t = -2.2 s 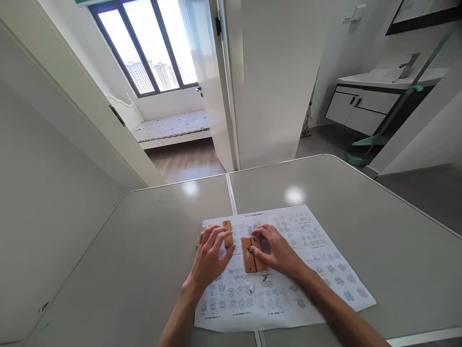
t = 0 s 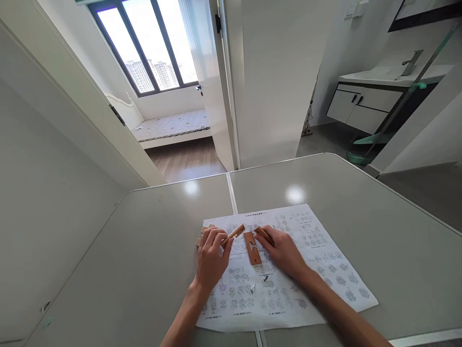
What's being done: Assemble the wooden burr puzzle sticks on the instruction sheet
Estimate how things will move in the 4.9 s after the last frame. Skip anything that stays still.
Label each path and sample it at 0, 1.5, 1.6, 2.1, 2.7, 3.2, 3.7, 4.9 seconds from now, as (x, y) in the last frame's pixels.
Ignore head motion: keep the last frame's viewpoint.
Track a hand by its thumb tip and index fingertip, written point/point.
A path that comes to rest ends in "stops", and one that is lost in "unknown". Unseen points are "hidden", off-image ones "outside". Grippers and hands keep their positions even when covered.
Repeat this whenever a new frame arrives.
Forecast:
flat notched wooden puzzle stick: (234, 235) (244, 237) (244, 237) (246, 238) (247, 240) (244, 240) (252, 239) (232, 229)
flat notched wooden puzzle stick: (263, 235) (256, 228) (256, 228) (258, 231) (257, 232) (252, 235) (247, 243) (231, 232)
left hand: (231, 239)/(229, 243) (240, 239)/(244, 246) (239, 239)/(244, 245) (242, 240)/(245, 247) (244, 241)/(247, 245) (243, 241)/(248, 244) (243, 241)/(246, 252) (228, 233)/(229, 245)
right hand: (256, 235)/(260, 242) (263, 236)/(251, 219) (261, 242)/(252, 219) (258, 250)/(253, 217) (256, 251)/(252, 218) (253, 255)/(247, 222) (249, 262)/(241, 227) (249, 271)/(244, 227)

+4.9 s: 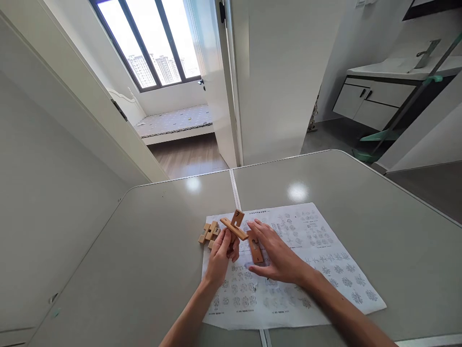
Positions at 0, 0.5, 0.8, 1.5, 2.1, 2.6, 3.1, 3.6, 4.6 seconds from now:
flat notched wooden puzzle stick: (235, 226) (236, 224) (241, 227) (242, 227) (249, 231) (248, 232) (254, 232) stops
flat notched wooden puzzle stick: (234, 229) (236, 229) (241, 234) (241, 232) (246, 239) (247, 240) (251, 242) (253, 241) (257, 239)
flat notched wooden puzzle stick: (256, 249) (258, 238) (264, 227) (258, 235) (256, 241) (256, 240) (256, 243) (257, 241) (259, 241)
left hand: (231, 230)/(232, 242) (236, 233)/(242, 233) (242, 238)/(246, 240) (243, 236)/(244, 243) (250, 242)/(252, 244) (249, 246)/(242, 233) (247, 247)/(247, 232) (249, 247)/(246, 226) (254, 250)/(242, 222)
right hand: (251, 268)/(247, 224) (253, 254)/(256, 218) (269, 230)/(262, 216) (260, 250)/(257, 221) (253, 252)/(254, 225) (253, 254)/(252, 227) (253, 255)/(250, 229) (254, 252)/(253, 228) (256, 246)/(258, 226)

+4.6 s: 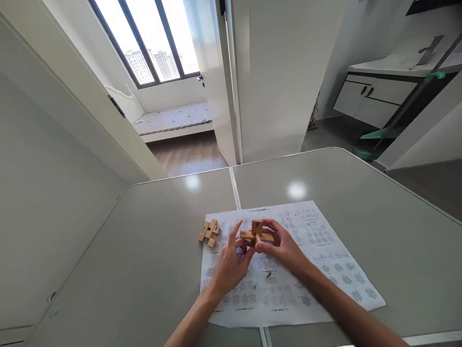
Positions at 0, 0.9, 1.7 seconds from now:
flat notched wooden puzzle stick: (257, 229) (290, 207) (300, 204)
flat notched wooden puzzle stick: (256, 237) (289, 209) (299, 208)
flat notched wooden puzzle stick: (258, 239) (286, 212) (295, 210)
left hand: (253, 248)/(241, 220) (249, 245)/(243, 222) (249, 246)/(249, 229)
right hand: (256, 244)/(257, 224) (284, 209)/(292, 205) (293, 203)/(306, 203)

